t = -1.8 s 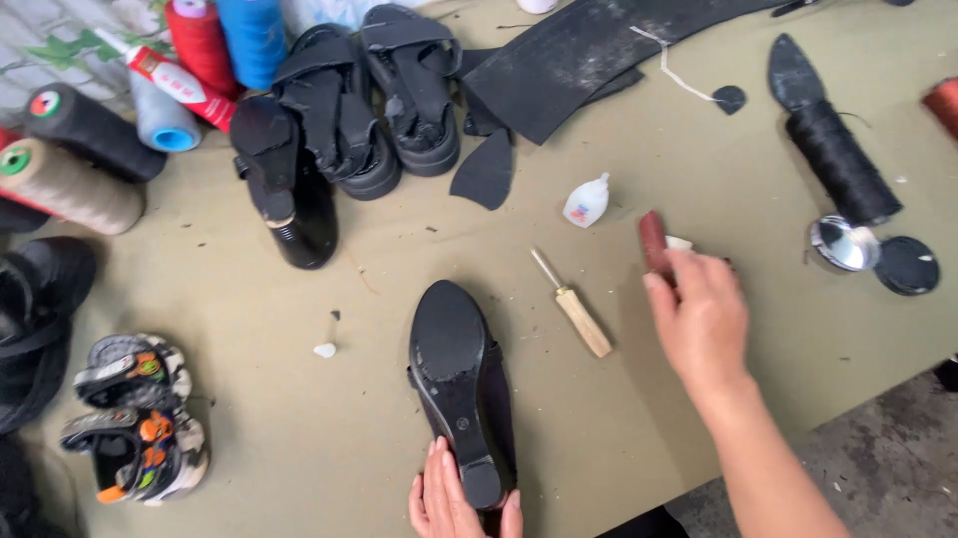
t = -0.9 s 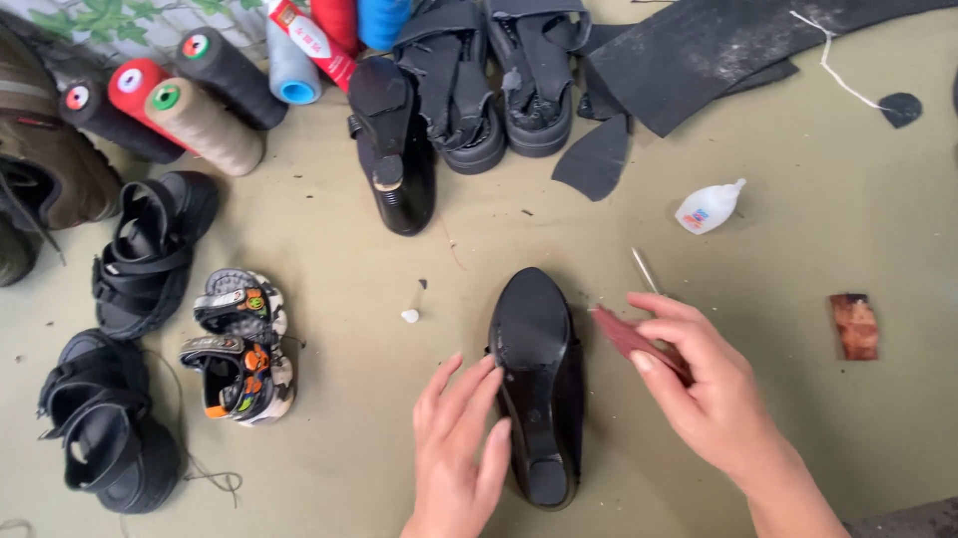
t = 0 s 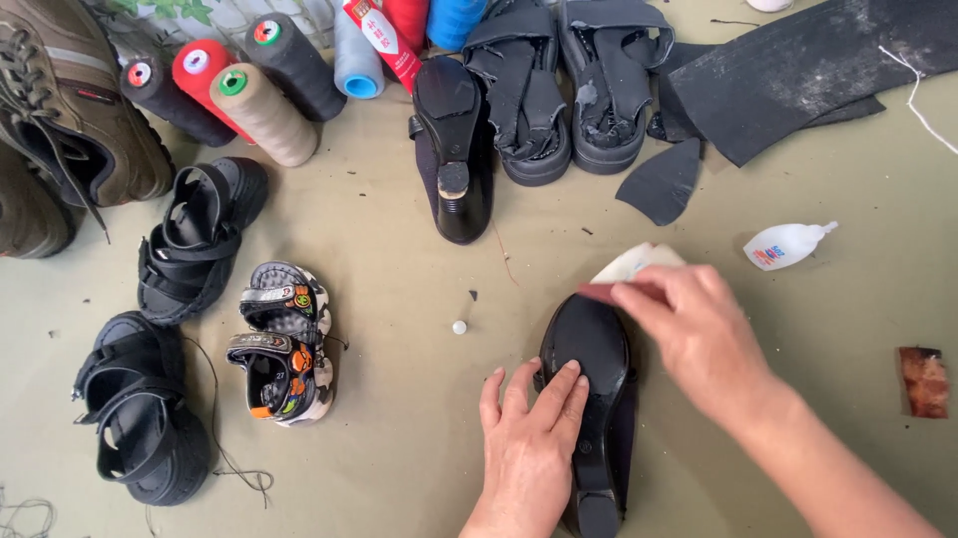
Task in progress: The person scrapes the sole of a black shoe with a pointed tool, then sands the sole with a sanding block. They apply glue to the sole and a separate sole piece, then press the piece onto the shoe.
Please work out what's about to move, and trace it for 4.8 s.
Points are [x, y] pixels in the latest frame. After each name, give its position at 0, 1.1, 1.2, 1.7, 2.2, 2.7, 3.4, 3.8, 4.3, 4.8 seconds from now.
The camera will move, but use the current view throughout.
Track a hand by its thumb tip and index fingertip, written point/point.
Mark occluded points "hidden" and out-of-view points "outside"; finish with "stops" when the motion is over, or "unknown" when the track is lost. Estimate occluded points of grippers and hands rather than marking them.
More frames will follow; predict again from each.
rolled red sandpaper with white backing: [626, 279] [785, 363] [801, 363] [634, 361] [657, 383] [772, 370] [852, 373] stops
small brown sandpaper piece: [924, 381] [924, 381] [924, 381] [924, 381] [924, 381] [924, 381] [922, 369] [911, 363] [650, 330] [613, 272]
black heeled shoe: [590, 411] [597, 417] [599, 419] [595, 431] [589, 426] [613, 431] [617, 428] [620, 430] [620, 424] [605, 422]
left hand: [550, 406]/[580, 379] [543, 423]/[582, 382] [546, 422]/[585, 383] [574, 439]/[586, 387] [569, 436]/[583, 384] [589, 413]/[603, 386] [577, 414]/[589, 381] [576, 425]/[588, 392] [568, 406]/[600, 376] [550, 412]/[586, 379]
right hand: [639, 310]/[617, 279] [832, 415]/[798, 374] [841, 413]/[811, 373] [672, 393]/[624, 371] [728, 425]/[662, 392] [813, 432]/[782, 385] [922, 368]/outside [916, 381]/[926, 357] [671, 337]/[658, 327] [621, 286]/[605, 282]

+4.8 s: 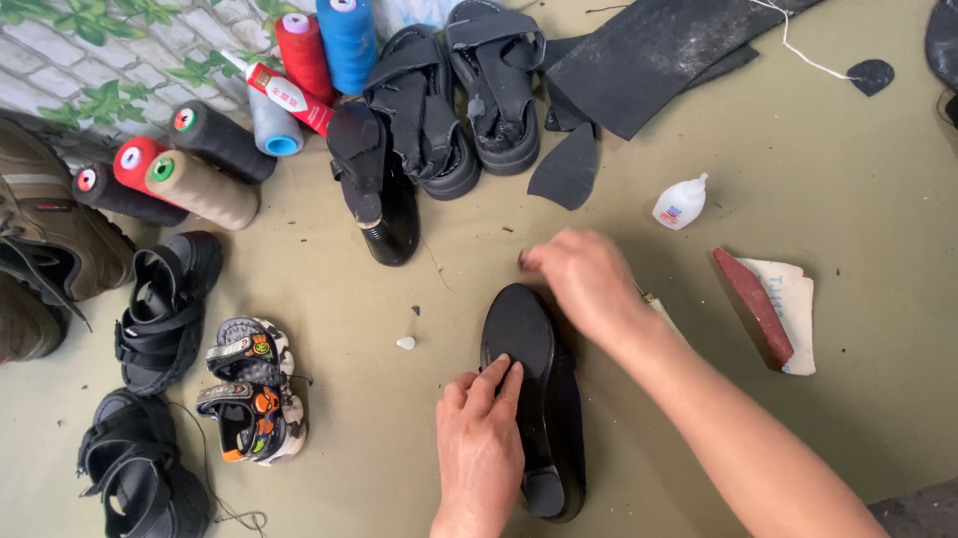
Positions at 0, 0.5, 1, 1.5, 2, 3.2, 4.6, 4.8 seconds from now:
small brown sandpaper piece: [527, 260] [520, 281] [566, 331] [571, 352] [565, 374] [565, 424] [487, 415] [489, 457]
black heeled shoe: [534, 400] [529, 403] [530, 400] [535, 399] [535, 401] [523, 411] [492, 426] [499, 426]
left hand: [486, 402]/[514, 364] [488, 402]/[512, 364] [484, 404]/[512, 364] [481, 404]/[514, 365] [481, 406]/[515, 367] [473, 408]/[500, 372] [526, 534]/[486, 489] [532, 533]/[494, 493]
right hand: [534, 271]/[523, 271] [536, 284]/[521, 269] [583, 331]/[575, 322] [594, 352]/[587, 349] [575, 376]/[568, 369] [575, 438]/[570, 436] [494, 428]/[491, 422] [499, 450]/[484, 462]

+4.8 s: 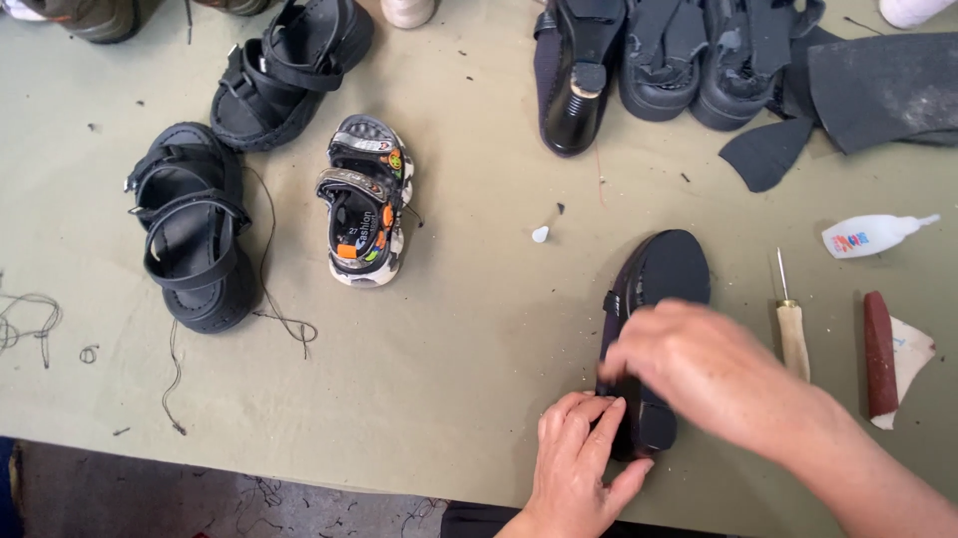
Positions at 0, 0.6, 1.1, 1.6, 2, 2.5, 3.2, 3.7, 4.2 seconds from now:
small brown sandpaper piece: [606, 374] [700, 352] [703, 358] [702, 364] [700, 371] [724, 412] [674, 352] [682, 385] [641, 467]
black heeled shoe: [651, 347] [656, 339] [664, 340] [664, 338] [664, 338] [672, 341] [671, 340] [684, 339] [676, 343]
left hand: [646, 454]/[620, 405] [646, 454]/[620, 407] [654, 458]/[631, 406] [650, 453]/[630, 402] [650, 454]/[632, 403] [658, 455]/[651, 425] [653, 439]/[672, 436] [672, 436]/[682, 434] [646, 442]/[665, 424]
right hand: [634, 370]/[608, 375] [722, 366]/[712, 346] [717, 372]/[712, 354] [707, 376]/[708, 357] [714, 385]/[706, 364] [753, 422]/[733, 408] [692, 363]/[691, 346] [693, 406]/[697, 374] [654, 479]/[652, 479]

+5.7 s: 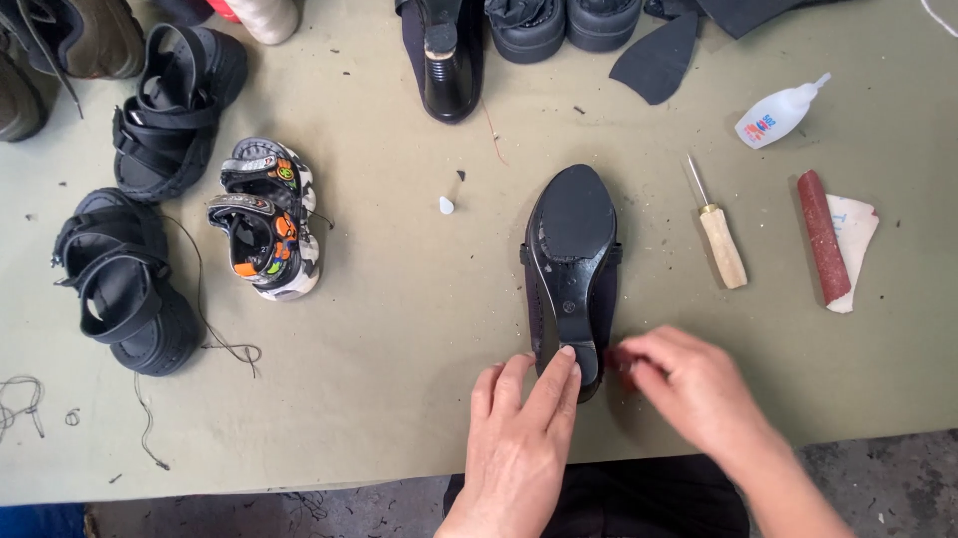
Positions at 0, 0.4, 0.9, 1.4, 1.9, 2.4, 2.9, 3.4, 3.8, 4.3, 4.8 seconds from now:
small brown sandpaper piece: [620, 363] [631, 188] [612, 274] [506, 274] [529, 306] [562, 350] [551, 413] [560, 410] [628, 384] [612, 369] [611, 387]
black heeled shoe: [573, 281] [572, 283] [563, 278] [549, 286] [548, 290] [551, 286] [556, 284] [558, 281] [561, 280] [558, 278] [556, 273]
left hand: [545, 395]/[570, 366] [542, 404]/[569, 365] [544, 405]/[567, 364] [563, 411]/[572, 379] [548, 429]/[568, 380] [545, 409]/[574, 376] [558, 389]/[585, 383] [546, 386]/[579, 374] [519, 373]/[577, 372] [521, 374]/[578, 373] [550, 376]/[586, 377]
right hand: [634, 365]/[615, 356] [641, 194]/[636, 180] [627, 276]/[617, 272] [533, 287]/[510, 270] [522, 321]/[519, 323] [586, 334]/[566, 337] [572, 440]/[554, 422] [578, 435]/[570, 416] [652, 401]/[638, 392] [621, 387]/[625, 350] [621, 376]/[618, 366]

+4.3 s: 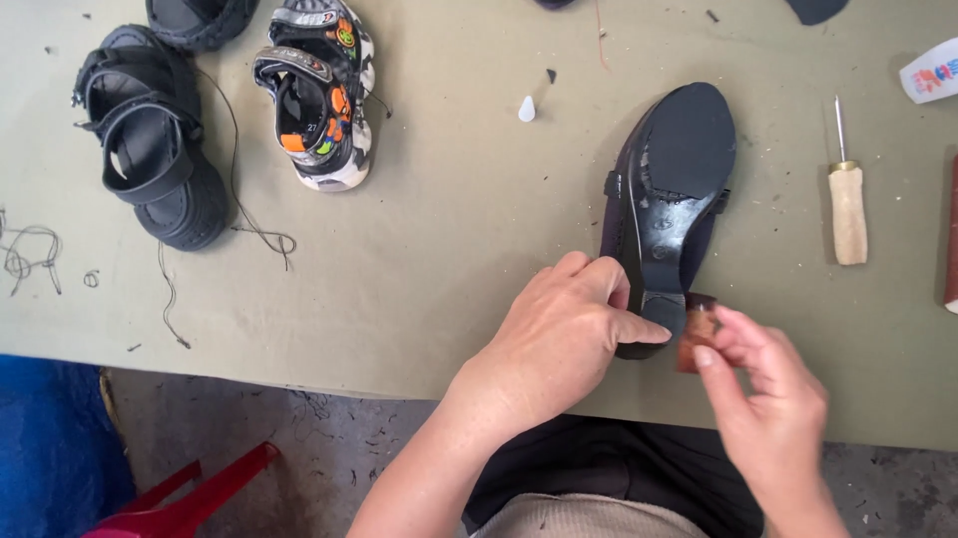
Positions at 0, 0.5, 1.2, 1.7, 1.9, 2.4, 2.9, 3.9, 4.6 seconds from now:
small brown sandpaper piece: [696, 332] [682, 351] [728, 300] [719, 268] [678, 235] [818, 97] [778, 70] [737, 76] [766, 80]
black heeled shoe: [666, 217] [662, 211] [683, 202] [699, 201] [696, 205] [691, 207] [711, 202] [702, 204] [729, 199]
left hand: [595, 319]/[664, 329] [631, 327]/[673, 335] [632, 323]/[678, 327] [665, 337]/[689, 328] [695, 349]/[681, 332] [710, 341]/[684, 330] [716, 194]/[727, 146] [721, 191]/[721, 169] [724, 151]/[725, 127]
right hand: [702, 353]/[718, 314] [698, 341]/[696, 329] [754, 306]/[749, 298] [752, 282]/[737, 270] [712, 258]/[695, 237] [855, 112]/[839, 86] [824, 76]/[795, 53] [779, 74]/[750, 78] [797, 84]/[775, 62]

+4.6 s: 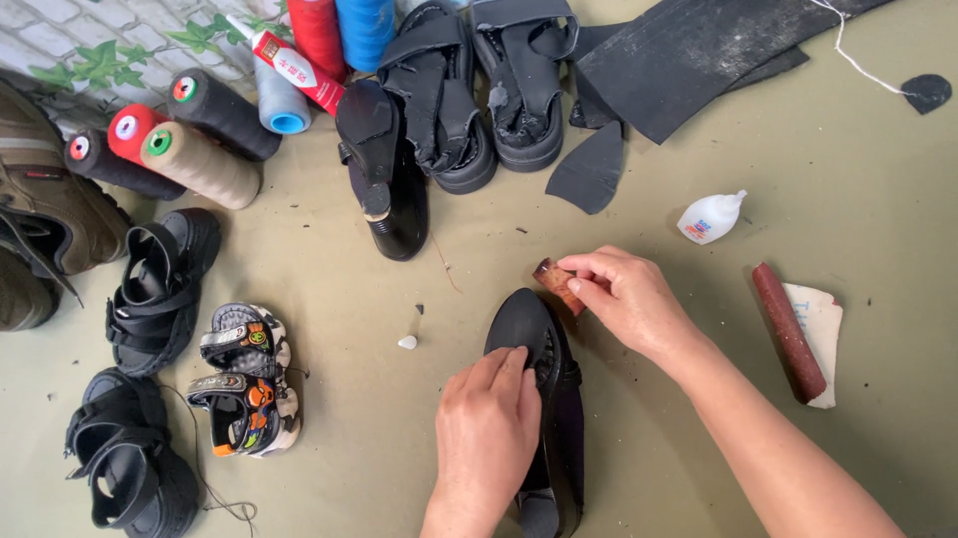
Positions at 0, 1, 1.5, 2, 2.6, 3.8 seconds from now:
small brown sandpaper piece: [558, 284] [554, 315] [551, 305] [568, 326] [513, 305] hidden
black heeled shoe: [542, 411] [546, 415] [545, 417] [537, 420] [513, 420] [548, 410]
black rubber sole piece: [521, 330] [512, 326] [512, 325] [522, 333] [525, 343] [558, 315]
left hand: [525, 373]/[522, 352] [503, 370]/[509, 375] [499, 371]/[506, 375] [527, 379]/[518, 367] [529, 427]/[531, 391] [605, 462]/[591, 396]
right hand: [579, 284]/[561, 268] [569, 317]/[545, 303] [569, 303]/[549, 292] [585, 335]/[566, 311] [538, 296]/[512, 290] [516, 378]/[501, 398]

